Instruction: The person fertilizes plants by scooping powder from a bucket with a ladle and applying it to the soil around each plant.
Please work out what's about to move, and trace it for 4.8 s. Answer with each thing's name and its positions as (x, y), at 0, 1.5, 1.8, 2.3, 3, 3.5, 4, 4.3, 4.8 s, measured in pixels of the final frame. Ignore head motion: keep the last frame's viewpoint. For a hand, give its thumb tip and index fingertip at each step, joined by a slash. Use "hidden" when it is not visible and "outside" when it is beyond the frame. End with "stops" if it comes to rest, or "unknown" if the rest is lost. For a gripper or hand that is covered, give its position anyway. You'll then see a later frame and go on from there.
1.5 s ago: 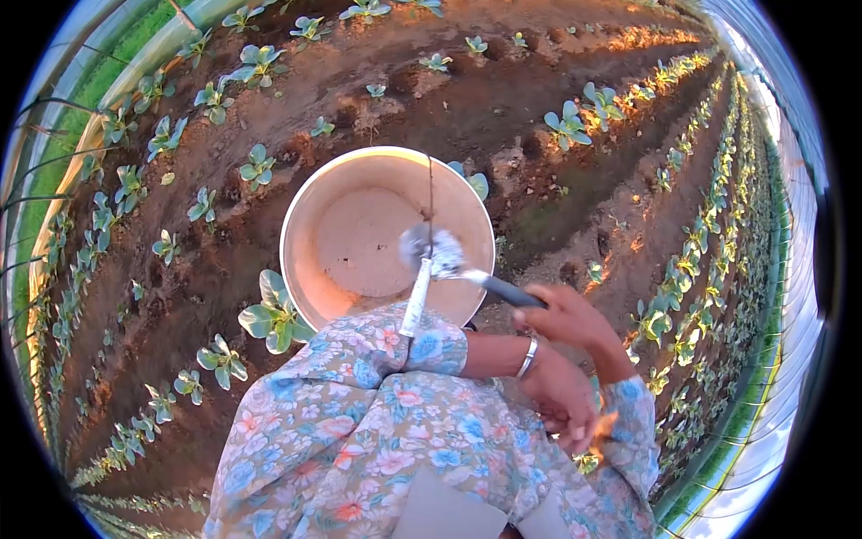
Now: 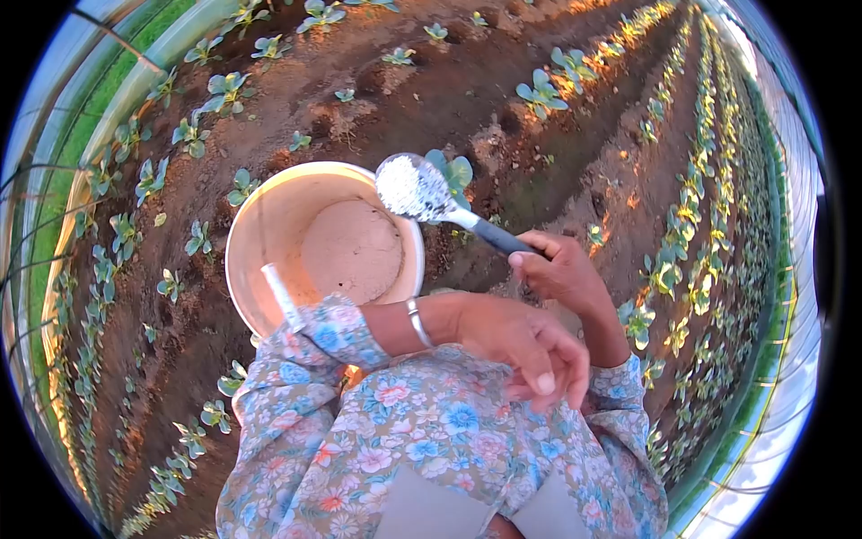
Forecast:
white plastic bucket: (325, 253) (258, 195) (276, 173) (403, 148) (659, 151) (605, 56) (585, 57) (570, 58) (565, 44)
metal ladle with dark grey handle: (455, 213) (490, 224) (488, 217) (522, 287) (651, 191) (582, 102) (501, 121) (494, 124) (524, 103)
left hand: (548, 393)/(571, 404) (268, 218)/(293, 220) (266, 188)/(291, 196) (408, 159)/(423, 177) (651, 112)/(651, 123) (695, 103)/(700, 116) (689, 70)/(700, 81) (670, 54)/(681, 63) (654, 45)/(667, 54)
right hand: (514, 257)/(513, 261) (503, 238)/(504, 249) (503, 235)/(503, 243) (532, 308)/(527, 313) (663, 220)/(656, 222) (604, 110)/(599, 115) (516, 130)/(517, 132) (508, 131)/(512, 130) (573, 108)/(569, 115)

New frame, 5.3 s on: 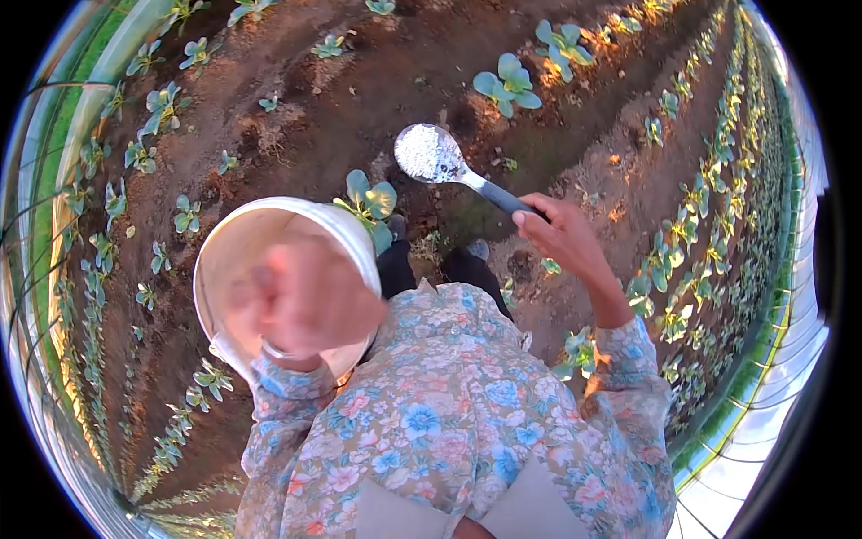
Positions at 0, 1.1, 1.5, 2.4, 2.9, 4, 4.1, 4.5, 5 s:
white plastic bucket: (285, 290) (553, 283) (576, 137) (745, 158) (720, 117) (649, 73) (666, 71) (709, 70) (631, 39)
metal ladle with dark grey handle: (467, 177) (567, 197) (540, 175) (669, 146) (676, 133) (556, 104) (570, 102) (651, 82) (564, 95)
left hand: (237, 325)/(286, 335) (525, 305)/(507, 289) (564, 85)/(572, 98) (756, 116)/(751, 127) (769, 156)/(773, 172) (745, 96)/(754, 111) (740, 89)/(749, 107) (700, 46)/(707, 63) outside/(608, 0)
right hand: (520, 217)/(520, 219) (575, 212)/(574, 223) (553, 193)/(554, 203) (685, 179)/(679, 181) (692, 149)/(677, 145) (598, 121)/(591, 131) (623, 124)/(615, 129) (685, 116)/(677, 119) (583, 108)/(586, 116)

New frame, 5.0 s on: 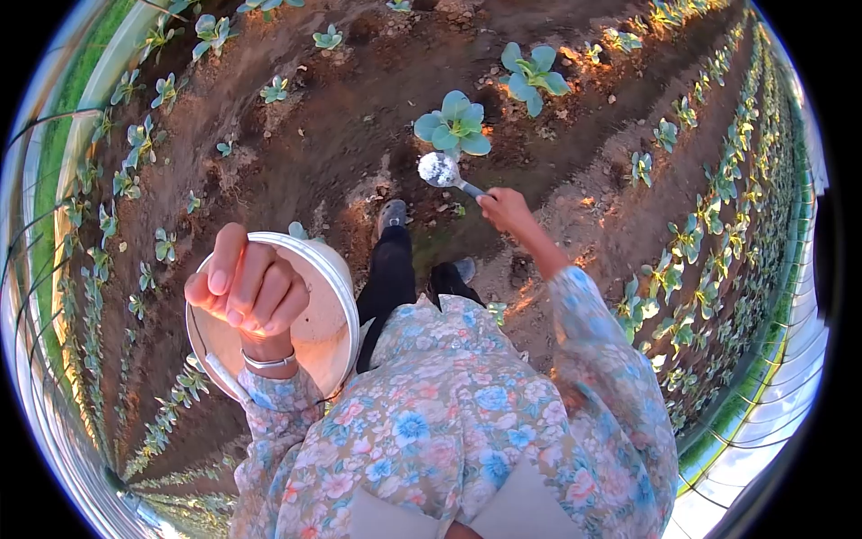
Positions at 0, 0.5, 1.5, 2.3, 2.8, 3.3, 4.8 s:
white plastic bucket: (275, 317) (385, 392) (469, 64) (735, 181) (732, 126) (597, 130) (631, 91)
metal ladle with dark grey handle: (458, 182) (521, 238) (560, 181) (669, 209) (676, 129) (522, 120) (609, 98)
left hand: (192, 283)/(216, 284) (264, 416)/(280, 396) outside (783, 125)/(771, 123) (720, 91)/(726, 104) (744, 101)/(749, 112) (725, 102)/(732, 114)
right hand: (480, 199)/(488, 206) (533, 254)/(532, 266) (574, 206)/(570, 213) (675, 230)/(669, 232) (706, 161)/(697, 158) (532, 147)/(539, 144) (658, 135)/(651, 134)

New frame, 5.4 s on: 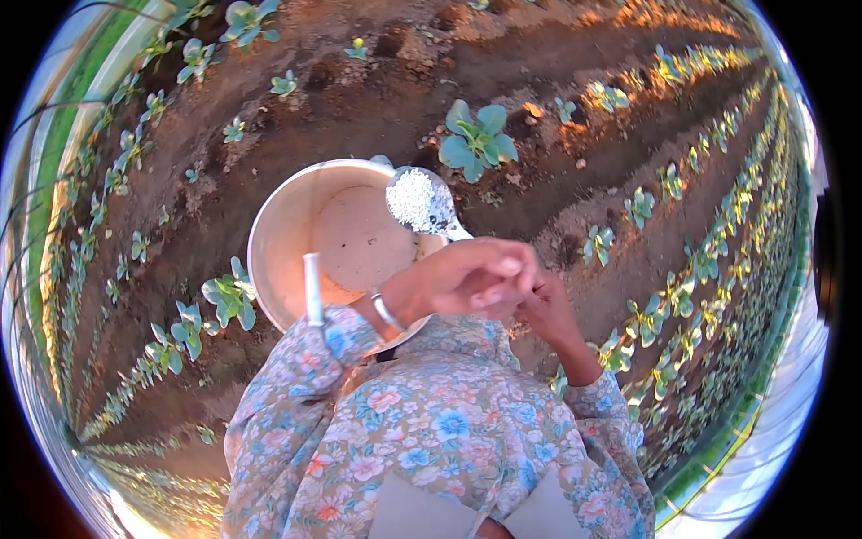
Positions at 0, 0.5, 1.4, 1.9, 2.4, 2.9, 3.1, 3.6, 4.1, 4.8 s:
white plastic bucket: (346, 251) (336, 231) (496, 366) (526, 364) (571, 275) (627, 321) (645, 348) (637, 238) (663, 83) (697, 125)
metal ladle with dark grey handle: (448, 226) (480, 211) (533, 267) (550, 249) (561, 259) (563, 319) (560, 326) (624, 260) (627, 107) (694, 59)
left hand: (511, 262)/(522, 287) (421, 285)/(434, 310) (450, 373)/(464, 378) (514, 329)/(511, 333) (577, 152)/(573, 174) (659, 257)/(646, 271) (685, 276)/(672, 289) (656, 151)/(654, 167) (670, 85)/(666, 93) (711, 196)/(705, 202)
right hand: (510, 283)/(502, 274) (497, 233)/(497, 239) (540, 286)/(539, 291) (557, 273)/(555, 276) (565, 282)/(559, 289) (562, 338)/(556, 343) (558, 344)/(553, 348) (622, 283)/(615, 288) (624, 138)/(616, 142) (704, 103)/(689, 98)

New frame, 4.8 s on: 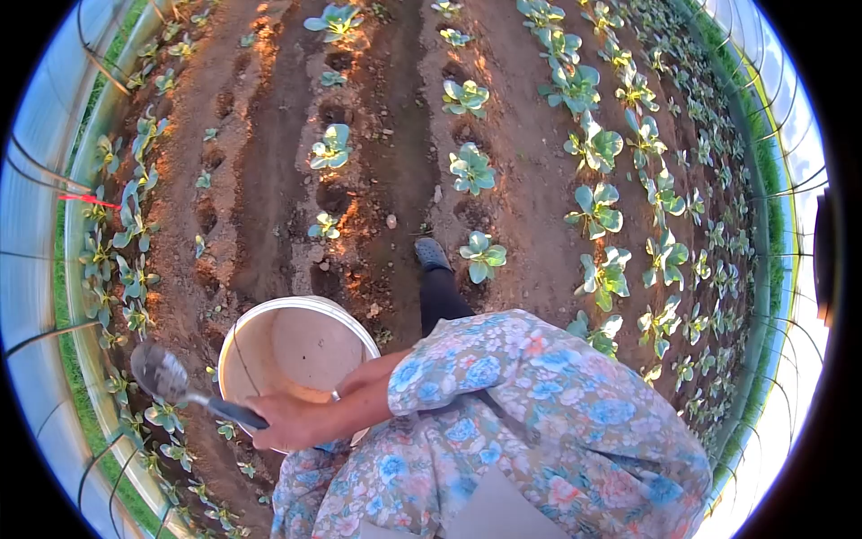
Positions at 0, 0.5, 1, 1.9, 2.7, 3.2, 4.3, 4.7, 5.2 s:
white plastic bucket: (299, 367) (349, 270) (326, 322) (376, 433) (398, 438) (380, 438) (399, 431) (385, 423) (374, 421)
metal ladle with dark grey handle: (197, 398) (240, 332) (331, 314) (361, 383) (378, 392) (373, 375) (325, 293) (316, 280) (291, 270)
left hand: (404, 415)/(406, 430) (328, 369)/(348, 355) (334, 344)/(340, 339) (373, 404)/(370, 397) (378, 432)/(379, 414) (385, 436)/(386, 425) (424, 458)/(437, 460) (412, 459)/(424, 462) (391, 456)/(405, 461)
right hand: (257, 446)/(257, 425) (304, 367)/(300, 349) (347, 308)/(346, 302) (358, 329)/(365, 319) (381, 361)/(384, 352) (383, 352)/(389, 340) (343, 283)/(353, 282) (332, 275)/(339, 273) (315, 262)/(322, 263)

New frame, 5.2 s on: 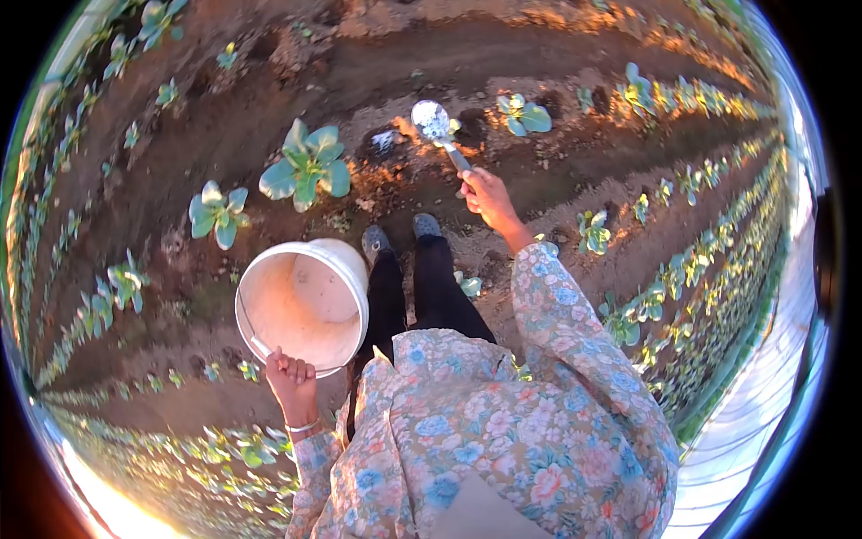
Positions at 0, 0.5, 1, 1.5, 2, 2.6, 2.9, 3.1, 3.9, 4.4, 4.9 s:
white plastic bucket: (303, 307) (300, 299) (297, 300) (273, 302) (263, 287) (317, 260) (407, 253) (467, 251) (514, 216) (449, 188) (417, 207)
metal ladle with dark grey handle: (446, 143) (514, 151) (460, 223) (470, 186) (501, 204) (529, 263) (420, 244) (435, 205) (480, 219) (543, 204) (563, 210)
left hand: (275, 349)/(281, 368) (265, 346)/(271, 366) (265, 338)/(270, 357) (239, 336)/(246, 356) (233, 307)/(238, 328) (290, 276)/(285, 295) (402, 289)/(392, 300) (458, 303)/(451, 308) (514, 252)/(508, 255) (431, 213)/(423, 222) (382, 224)/(379, 245)
right hand: (468, 174)/(465, 180) (519, 171)/(517, 179) (480, 248)/(480, 256) (490, 216)/(486, 222) (513, 235)/(507, 240) (536, 305)/(527, 307) (445, 266)/(446, 272) (433, 231)/(434, 232) (496, 250)/(492, 255) (555, 236)/(548, 236) (566, 227)/(562, 236)

